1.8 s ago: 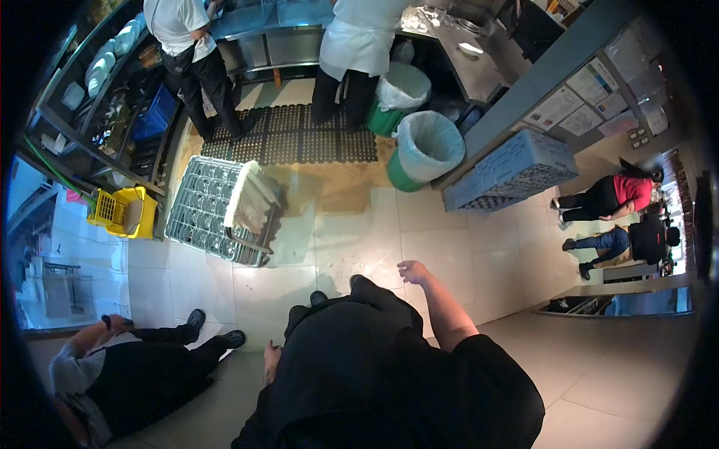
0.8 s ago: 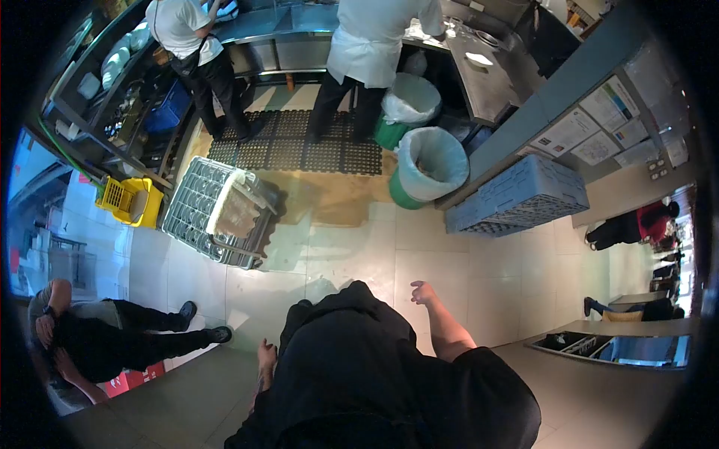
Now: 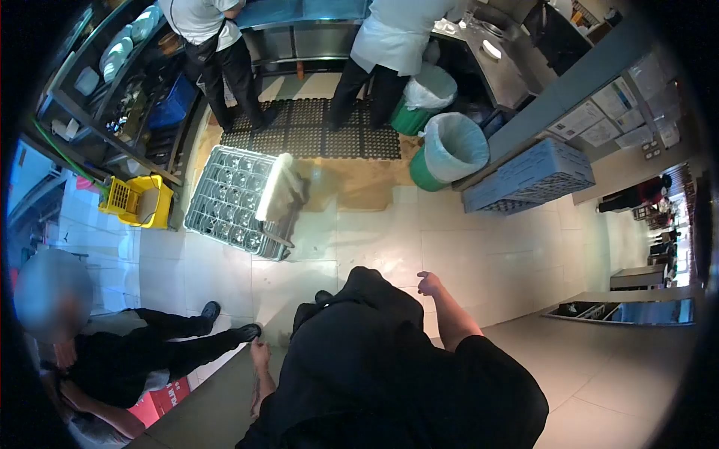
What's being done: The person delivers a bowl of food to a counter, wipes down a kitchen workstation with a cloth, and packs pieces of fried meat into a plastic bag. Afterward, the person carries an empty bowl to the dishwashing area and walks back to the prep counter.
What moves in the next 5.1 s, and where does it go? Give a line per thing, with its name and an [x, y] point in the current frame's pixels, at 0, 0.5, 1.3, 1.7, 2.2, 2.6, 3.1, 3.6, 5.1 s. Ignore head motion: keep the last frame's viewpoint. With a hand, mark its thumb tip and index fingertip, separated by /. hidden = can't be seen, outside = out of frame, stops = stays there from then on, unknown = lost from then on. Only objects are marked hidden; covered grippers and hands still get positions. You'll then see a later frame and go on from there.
left hand: [268, 340]/[257, 333] [257, 332]/[250, 326] [204, 298]/[203, 297] [163, 252]/[164, 252] [173, 293]/[172, 291] [151, 283]/[153, 283] [116, 303]/[119, 303] [116, 307]/[120, 311] unknown
right hand: [421, 285]/[418, 272] [403, 262]/[402, 249] [294, 190]/[293, 193] [291, 205]/[293, 208] [282, 202]/[292, 206] [302, 211]/[313, 217] [179, 173]/[181, 177] [104, 214]/[107, 213] unknown

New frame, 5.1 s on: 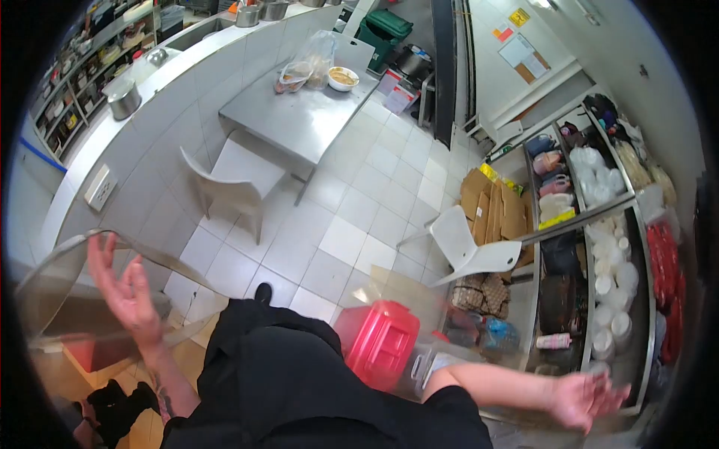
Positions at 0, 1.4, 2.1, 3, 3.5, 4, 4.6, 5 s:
left hand: [131, 261]/[96, 234] [367, 145]/[358, 148] [401, 72]/[397, 71] [345, 44]/[341, 45] [338, 68]/[336, 71] [301, 43]/[300, 46] [267, 1]/[264, 3] [247, 4]/[244, 7]
right hand: [582, 439]/[623, 396] [449, 167]/[447, 166] [442, 113]/[439, 113] [390, 28]/[385, 26] outside [332, 23]/[330, 25] outside outside/[252, 1]

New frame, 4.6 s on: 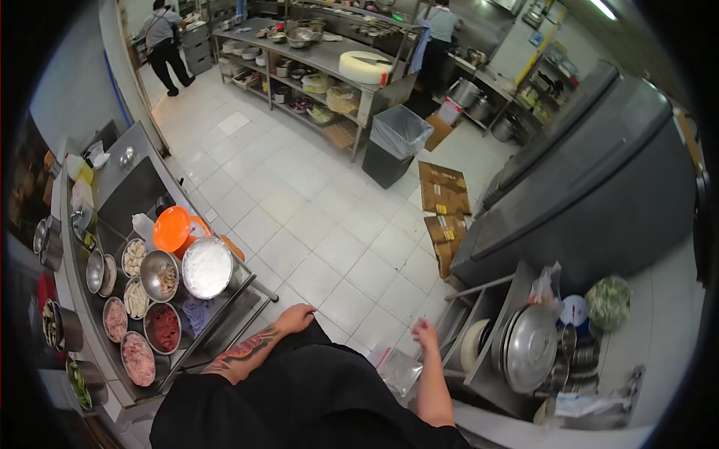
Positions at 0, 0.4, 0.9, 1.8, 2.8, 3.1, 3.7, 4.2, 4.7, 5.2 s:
left hand: [309, 316]/[311, 309] [321, 266]/[321, 261] [266, 215]/[261, 213] [274, 218]/[265, 223] [252, 180]/[247, 183] [251, 148]/[247, 152] [226, 123]/[223, 128] [227, 98]/[224, 100] [226, 94]/[222, 99] [230, 79]/[227, 82]
right hand: [412, 325]/[417, 318] [408, 287]/[411, 280] [403, 299]/[403, 302] [367, 156]/[369, 158] [324, 102]/[326, 103] [309, 63]/[310, 61] [306, 63]/[311, 60] [307, 69]/[315, 66] [255, 42]/[258, 43] [271, 52]/[272, 52]

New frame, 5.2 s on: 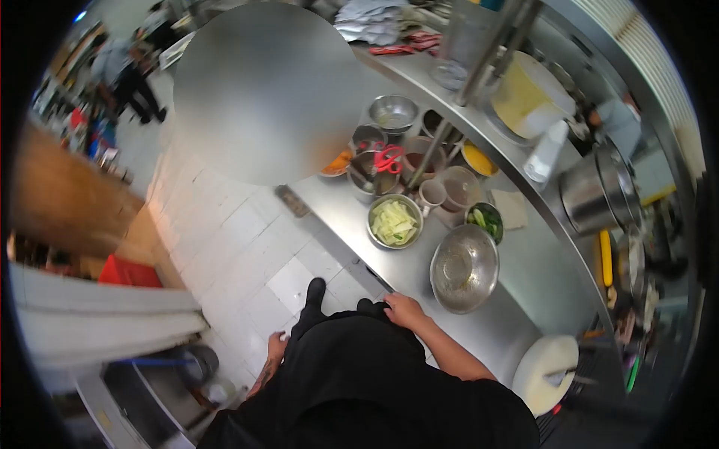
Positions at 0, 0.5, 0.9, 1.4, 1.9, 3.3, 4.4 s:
translucent yellow plastic tub: [530, 98] [530, 98] [530, 98] [533, 102] [549, 95] [521, 92] [521, 92]
left hand: [290, 334]/[284, 329] [259, 249]/[256, 244] [286, 255]/[286, 248] [254, 266]/[253, 262] [261, 289]/[260, 290] [248, 285]/[247, 282] [247, 273]/[242, 263]
right hand: [387, 305]/[385, 297] [381, 303]/[394, 294] [380, 296]/[389, 291] [546, 107]/[558, 106] [560, 135]/[568, 128] [463, 141]/[461, 135] [375, 301]/[389, 293]

